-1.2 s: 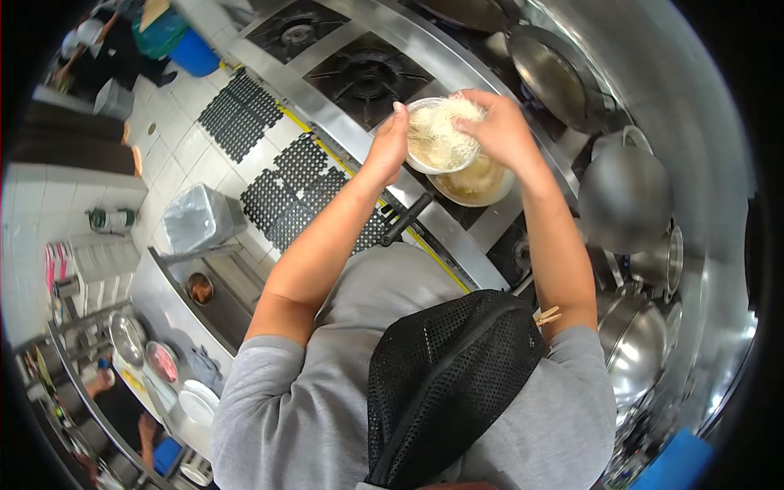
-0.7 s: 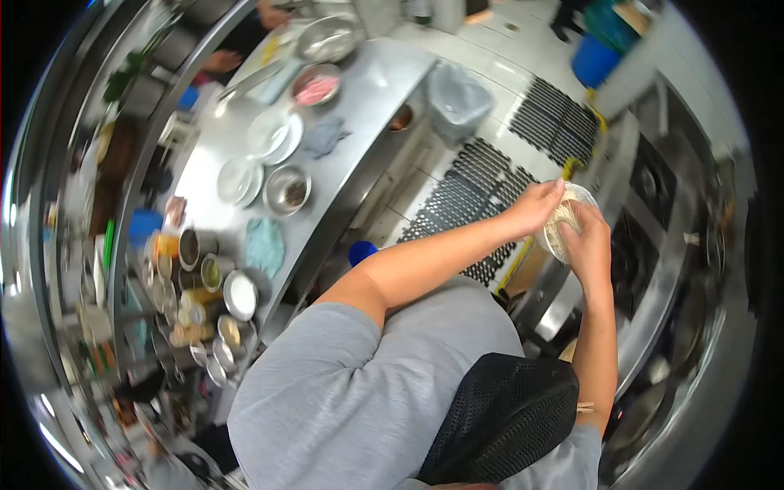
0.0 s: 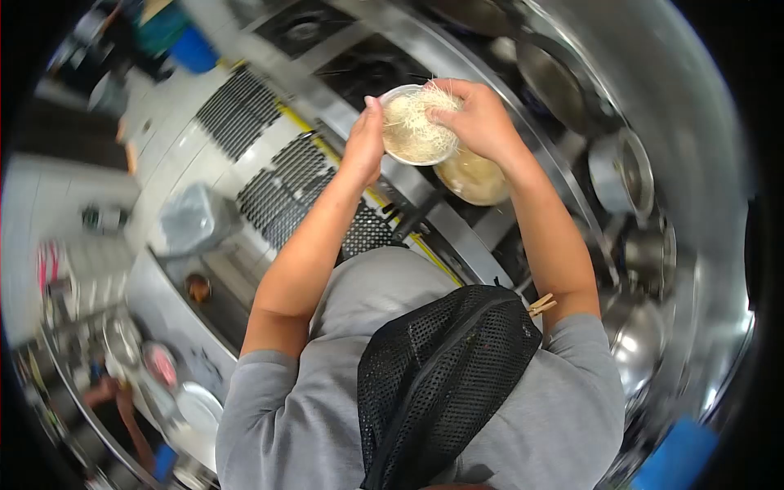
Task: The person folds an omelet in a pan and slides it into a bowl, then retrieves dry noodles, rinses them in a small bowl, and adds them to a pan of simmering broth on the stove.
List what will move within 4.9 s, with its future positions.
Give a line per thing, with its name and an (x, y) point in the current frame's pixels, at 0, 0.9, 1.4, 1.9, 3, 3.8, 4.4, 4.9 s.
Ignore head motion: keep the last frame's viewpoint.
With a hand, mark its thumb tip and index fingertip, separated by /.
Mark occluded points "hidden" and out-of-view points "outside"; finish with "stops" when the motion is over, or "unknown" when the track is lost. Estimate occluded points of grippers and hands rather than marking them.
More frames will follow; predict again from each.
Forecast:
small white bowl: (415, 125) (407, 125) (405, 128) (444, 137) (459, 154) (481, 146) (436, 134) (419, 127)
handful of thin noodles: (429, 110) (503, 144) (499, 150) hidden hidden hidden hidden hidden
handful of thin noodles: hidden hidden hidden hidden (438, 152) (499, 116) (508, 135) (516, 140)
left hand: (370, 100)/(399, 104) (364, 101)/(383, 108) (363, 101)/(382, 110) (410, 104)/(425, 109) (433, 115)/(449, 125) (447, 106)/(463, 119) (400, 102)/(414, 111) (380, 97)/(394, 105)
right hand: (435, 113)/(433, 91) (516, 136)/(519, 126) (515, 136)/(516, 122) (460, 145)/(466, 120) (434, 164)/(437, 133) (490, 125)/(496, 109) (505, 129)/(518, 119) (518, 141)/(527, 125)

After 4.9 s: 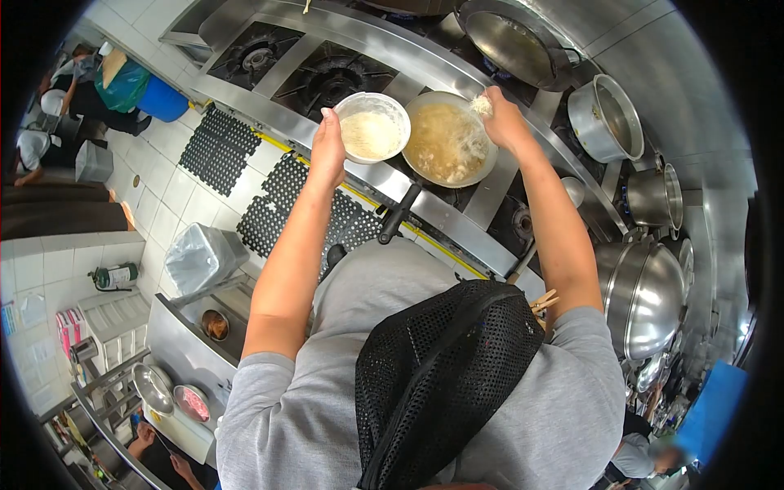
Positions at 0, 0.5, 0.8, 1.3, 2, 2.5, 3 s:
small white bowl: (370, 127) (355, 129) (335, 135) (334, 137) (342, 141) (312, 121) (471, 237)
handful of thin noodles: (479, 113) (459, 120) (470, 122) (471, 122) hidden hidden hidden
left hand: (326, 109)/(346, 110) (310, 115)/(333, 116) (291, 126)/(314, 124) (290, 129)/(311, 126) (318, 132)/(326, 128) (287, 114)/(288, 116) (576, 333)/(592, 305)
right hand: (481, 113)/(487, 94) (465, 120)/(472, 116) (485, 118)/(483, 107) (481, 119)/(476, 110) (494, 219)/(500, 205) (501, 297)/(506, 290) (570, 336)/(561, 310)

